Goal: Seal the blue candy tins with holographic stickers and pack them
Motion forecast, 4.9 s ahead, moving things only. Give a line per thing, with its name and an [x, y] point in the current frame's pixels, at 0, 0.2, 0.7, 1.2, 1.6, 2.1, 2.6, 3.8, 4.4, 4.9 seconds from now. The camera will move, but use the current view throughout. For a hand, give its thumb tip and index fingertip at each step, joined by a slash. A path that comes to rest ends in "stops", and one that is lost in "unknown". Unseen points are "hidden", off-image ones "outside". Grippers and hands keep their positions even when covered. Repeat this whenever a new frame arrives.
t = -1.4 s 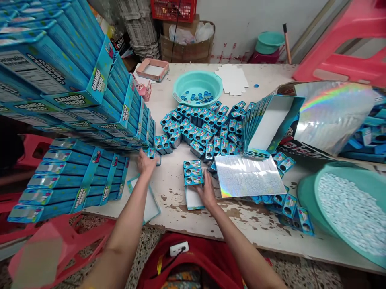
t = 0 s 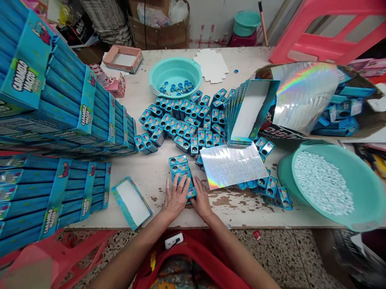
blue cardboard display tray with tins: [182, 178] [182, 178] [183, 181] [182, 181] [183, 182] [183, 181] [182, 183] [189, 186] stops
blue candy tin: [141, 144] [141, 144] [138, 146] [174, 212] [191, 206] [190, 204] [184, 205] [191, 207] stops
blue cardboard tray with white interior: [131, 203] [131, 203] [131, 203] [131, 203] [131, 203] [131, 203] [131, 203] [127, 195] [153, 192] [153, 195]
pair of blue candy tins: [153, 140] [153, 140] [153, 140] [153, 140] [153, 140] [153, 140] [153, 140] [153, 128] [144, 153] [151, 173]
left hand: [186, 195]/[191, 181] [193, 202]/[193, 182] [143, 153]/[140, 150] [169, 221]/[168, 203] [185, 216]/[191, 204] [181, 213]/[191, 208] [177, 190]/[164, 176] [161, 134]/[143, 128] [147, 160]/[138, 140] [152, 177]/[153, 157]
right hand: [193, 196]/[193, 178] [191, 192]/[192, 176] [191, 192]/[191, 176] [198, 199]/[195, 189] [198, 199]/[195, 189] [198, 200]/[195, 190] [189, 186]/[191, 175] [147, 199]/[145, 196] [170, 192]/[166, 185] [169, 193]/[165, 185]

